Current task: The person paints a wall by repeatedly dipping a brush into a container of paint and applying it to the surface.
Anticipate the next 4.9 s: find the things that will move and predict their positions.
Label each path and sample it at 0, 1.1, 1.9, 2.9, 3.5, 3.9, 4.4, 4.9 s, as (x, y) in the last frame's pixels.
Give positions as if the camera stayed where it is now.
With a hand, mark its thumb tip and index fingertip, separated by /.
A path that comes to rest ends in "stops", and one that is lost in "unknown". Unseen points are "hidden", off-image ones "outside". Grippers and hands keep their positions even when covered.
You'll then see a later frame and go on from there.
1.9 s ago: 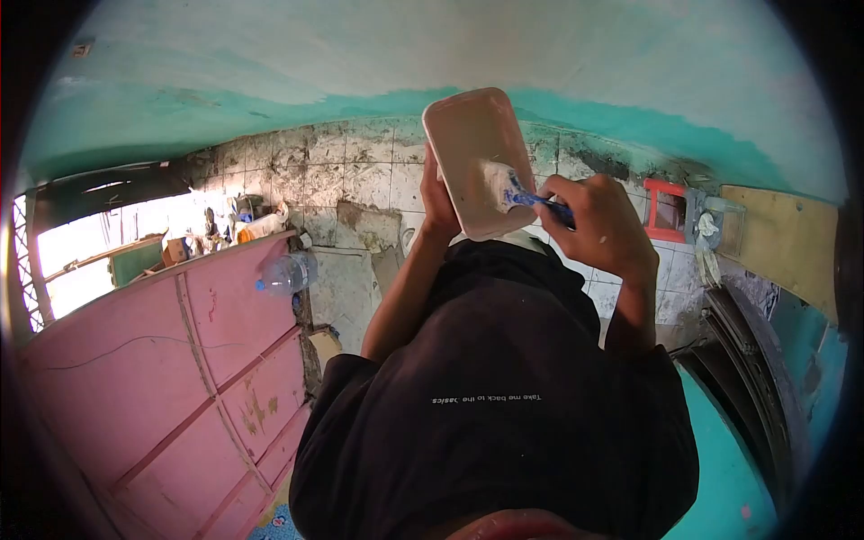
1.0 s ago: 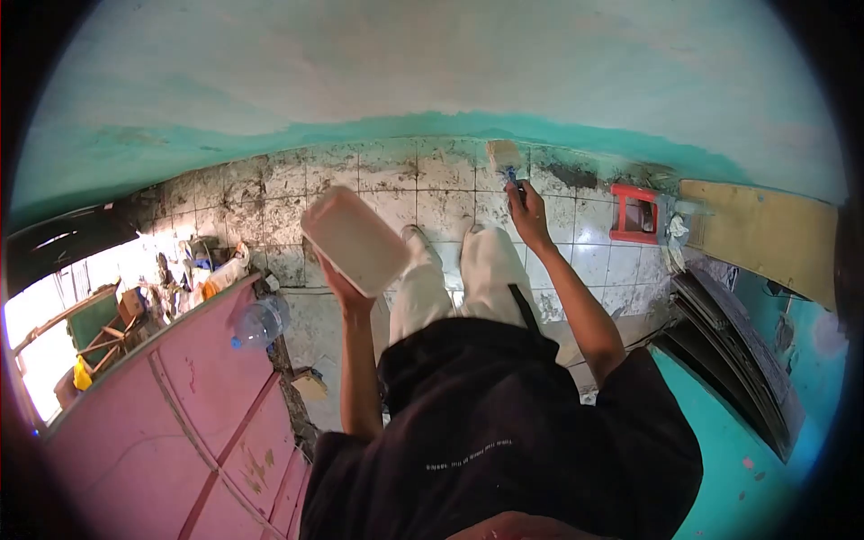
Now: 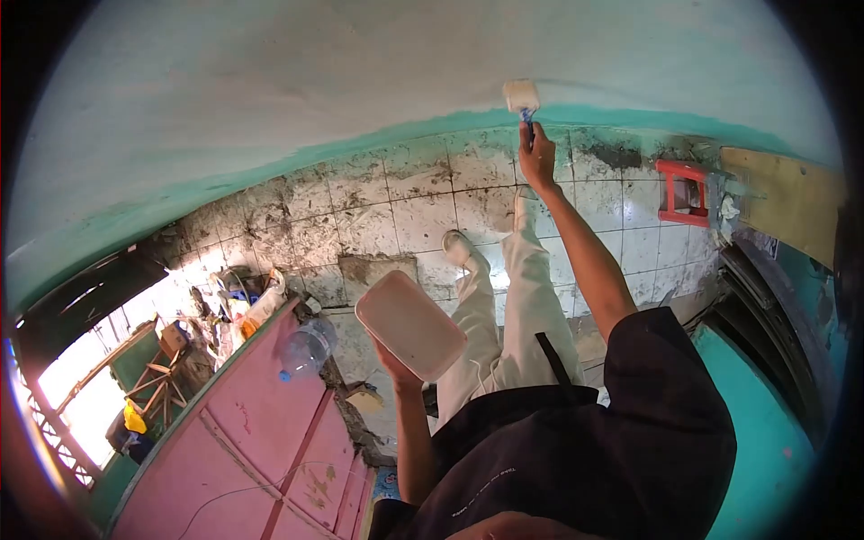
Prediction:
pink plastic paint container: (410, 325) (414, 322) (435, 311) (422, 296) (426, 297) (423, 291) (415, 285) (482, 284)
blue-handled paintbrush: (525, 112) (575, 77) (522, 99) (560, 50) (559, 62) (521, 115) outside (621, 353)
left hand: (370, 333)/(386, 306) (377, 329)/(391, 304) (398, 318)/(412, 295) (389, 304)/(405, 285) (385, 301)/(404, 280) (382, 299)/(400, 278) (370, 285)/(400, 259) (398, 264)/(458, 229)
right hand: (522, 122)/(525, 133) (554, 96)/(548, 107) (518, 110)/(523, 117) (550, 77)/(548, 97) (555, 84)/(550, 101) (520, 111)/(522, 126) (708, 32)/(666, 45) (634, 393)/(622, 377)

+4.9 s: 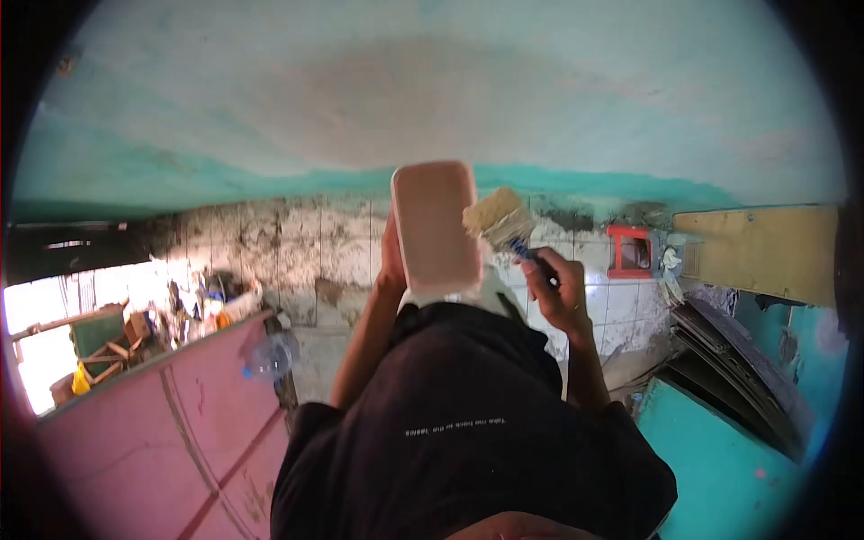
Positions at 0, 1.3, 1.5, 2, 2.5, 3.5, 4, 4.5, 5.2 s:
pink plastic paint container: (437, 227) (569, 221) (572, 228) (580, 243) (566, 244) (404, 197) (336, 195) (311, 197) (322, 186)
blue-handled paintbrush: (513, 238) (640, 247) (657, 256) (629, 255) (630, 257) (538, 170) (487, 171) (476, 151) (493, 122)
left hand: (392, 205)/(427, 193) (540, 206)/(573, 196) (554, 211)/(567, 195) (550, 229)/(570, 209) (530, 231)/(558, 214) (364, 197)/(388, 173) (301, 188)/(327, 171) (277, 192)/(304, 175) (281, 183)/(309, 165)
right hand: (526, 262)/(521, 264) (659, 268)/(650, 253) (664, 277)/(658, 260) (638, 246)/(630, 249) (633, 255)/(626, 256) (534, 202)/(537, 186) (493, 181)/(482, 184) (482, 147)/(478, 152) (490, 135)/(492, 140)

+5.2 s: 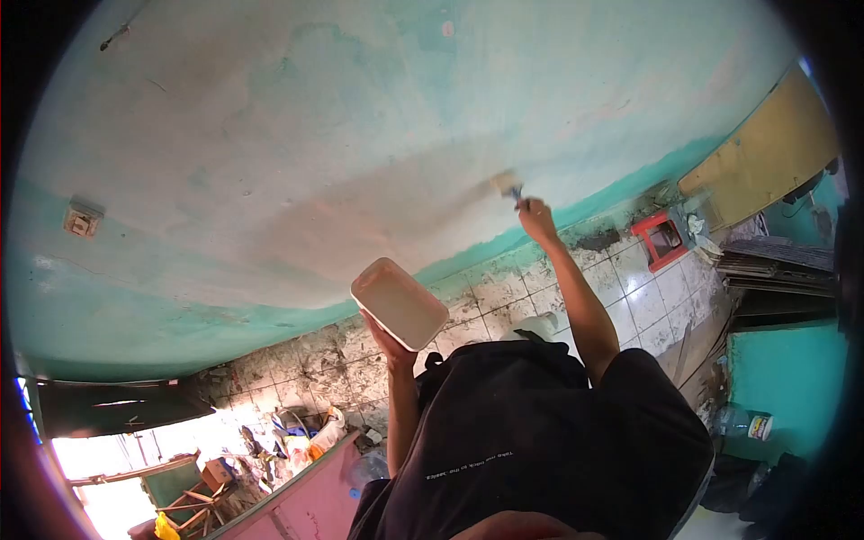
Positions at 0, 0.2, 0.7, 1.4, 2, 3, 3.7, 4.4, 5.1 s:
pink plastic paint container: (400, 304) (405, 303) (417, 301) (446, 288) (442, 272) (435, 277) (427, 276) (439, 265) (441, 265)
blue-handled paintbrush: (514, 192) (545, 125) (522, 148) (501, 158) (523, 146) (515, 179) (525, 147) (513, 172) (518, 160)
left hand: (361, 312)/(379, 289) (366, 311)/(385, 287) (381, 307)/(401, 281) (412, 293)/(423, 270) (410, 279)/(420, 253) (399, 282)/(416, 258) (392, 282)/(407, 259) (411, 268)/(433, 243) (413, 268)/(437, 242)
right hand: (517, 204)/(520, 207) (544, 146)/(539, 167) (527, 166)/(522, 184) (509, 179)/(509, 188) (526, 168)/(523, 177) (519, 186)/(521, 200) (528, 171)/(525, 180) (520, 185)/(520, 194) (526, 172)/(521, 185)

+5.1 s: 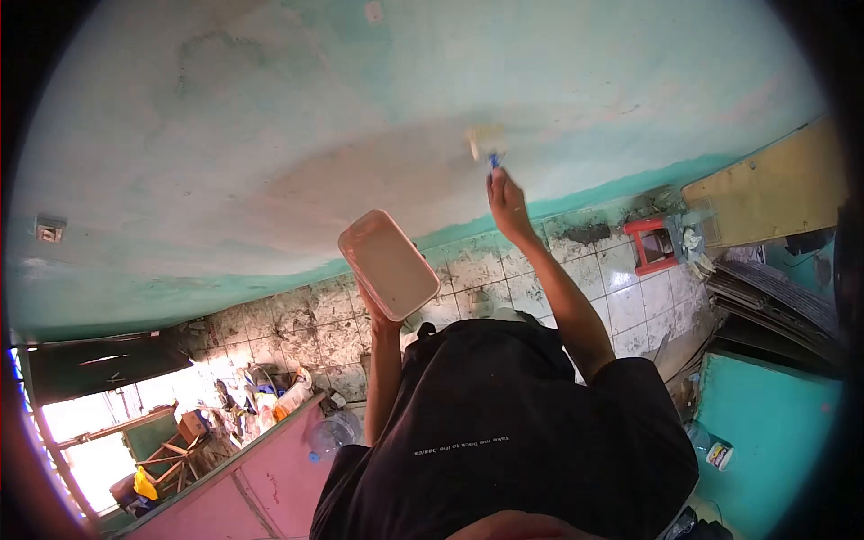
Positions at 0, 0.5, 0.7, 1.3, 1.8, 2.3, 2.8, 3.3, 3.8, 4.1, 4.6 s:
pink plastic paint container: (389, 265) (388, 271) (389, 271) (380, 271) (378, 272) (388, 274) (410, 281) (462, 297) (468, 292) (441, 281) (389, 286)
blue-handled paintbrush: (491, 157) (517, 179) (501, 156) (486, 154) (477, 185) (481, 192) (468, 210) (489, 305) (486, 308) (486, 292) (513, 151)
left hand: (359, 266)/(388, 239) (356, 273)/(384, 246) (356, 275)/(381, 249) (353, 275)/(377, 249) (345, 274)/(368, 253) (354, 271)/(379, 257) (372, 283)/(401, 256) (412, 291)/(441, 268) (416, 277)/(450, 259) (401, 273)/(429, 252) (349, 292)/(367, 265)
right hand: (497, 172)/(492, 185) (513, 193)/(502, 205) (504, 175)/(496, 182) (478, 180)/(491, 187) (475, 195)/(481, 201) (478, 201)/(485, 197) (485, 236)/(501, 237) (509, 309)/(505, 297) (506, 314)/(507, 303) (508, 303)/(508, 287) (522, 185)/(531, 147)

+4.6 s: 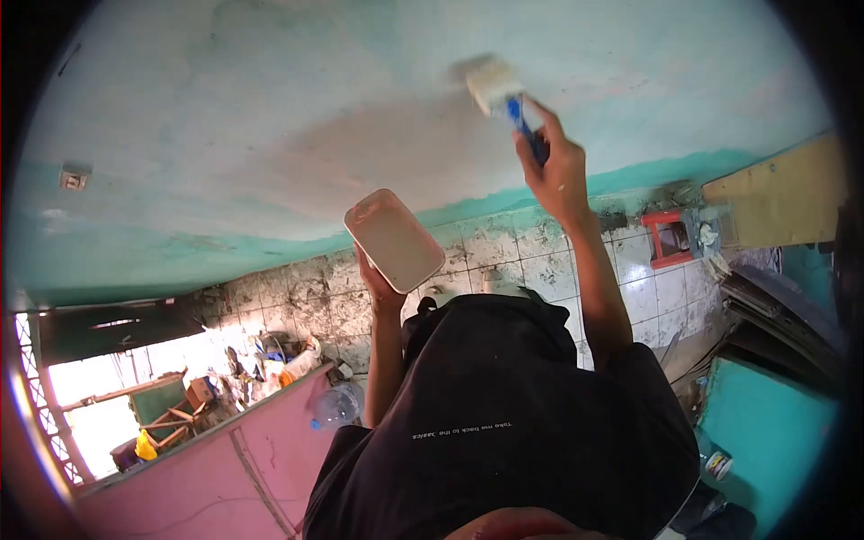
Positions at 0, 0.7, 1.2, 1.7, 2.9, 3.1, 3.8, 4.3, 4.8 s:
pink plastic paint container: (394, 240) (353, 236) (337, 250) (353, 239) (337, 249) (343, 247) (339, 241) (344, 235) (383, 219)
blue-handled paintbrush: (512, 107) (507, 35) (492, 166) outside (504, 23) outside (512, 1) (488, 159) outside
left hand: (355, 243)/(375, 220) (322, 237)/(342, 219) (309, 254)/(328, 236) (323, 237)/(341, 221) (307, 252)/(325, 236) (312, 245)/(331, 230) (308, 241)/(327, 226) (311, 233)/(330, 219) (347, 208)/(378, 198)
right hand: (521, 139)/(529, 104) (504, 76)/(508, 55) (493, 172)/(496, 158) (511, 15)/outside (510, 45)/(513, 29) (498, 27)/outside (484, 32)/(487, 9) (490, 171)/(491, 156) outside

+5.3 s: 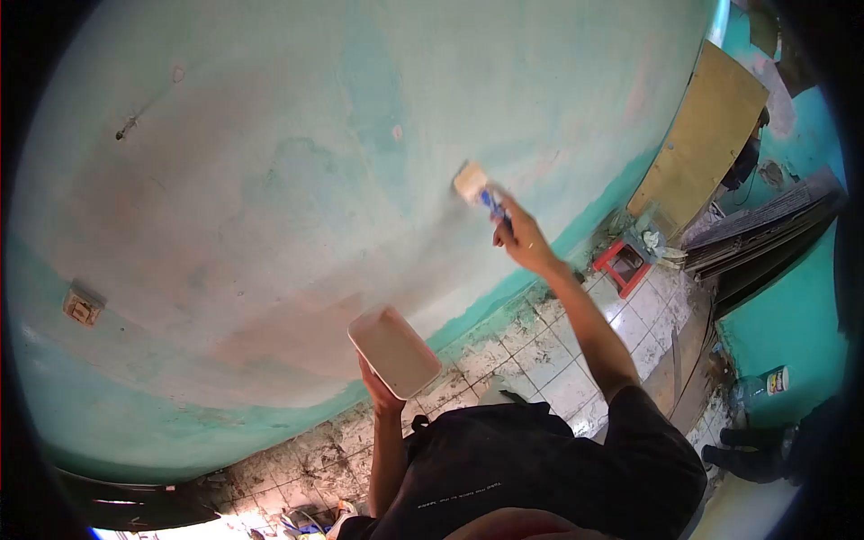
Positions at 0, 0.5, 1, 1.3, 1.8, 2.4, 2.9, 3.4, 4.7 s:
pink plastic paint container: (396, 352) (389, 362) (405, 347) (406, 347) (415, 326) (447, 325) (470, 319) (545, 303) (572, 316)
blue-handled paintbrush: (485, 197) (468, 125) (484, 66) (483, 137) (490, 42) (481, 222) (489, 214) (602, 273) (602, 298)
left hand: (359, 349)/(384, 330) (352, 363)/(374, 342) (367, 346)/(393, 327) (371, 347)/(392, 328) (382, 330)/(402, 310) (414, 330)/(431, 307) (459, 320)/(465, 290) (542, 296)/(535, 277) (539, 310)/(558, 288)
right hand: (502, 222)/(494, 187) (480, 161)/(477, 124) (514, 93)/(504, 82) (490, 156)/(489, 137) (514, 52)/(511, 45) (491, 224)/(484, 214) (506, 219)/(491, 207) (620, 262)/(603, 267) (619, 296)/(603, 298)

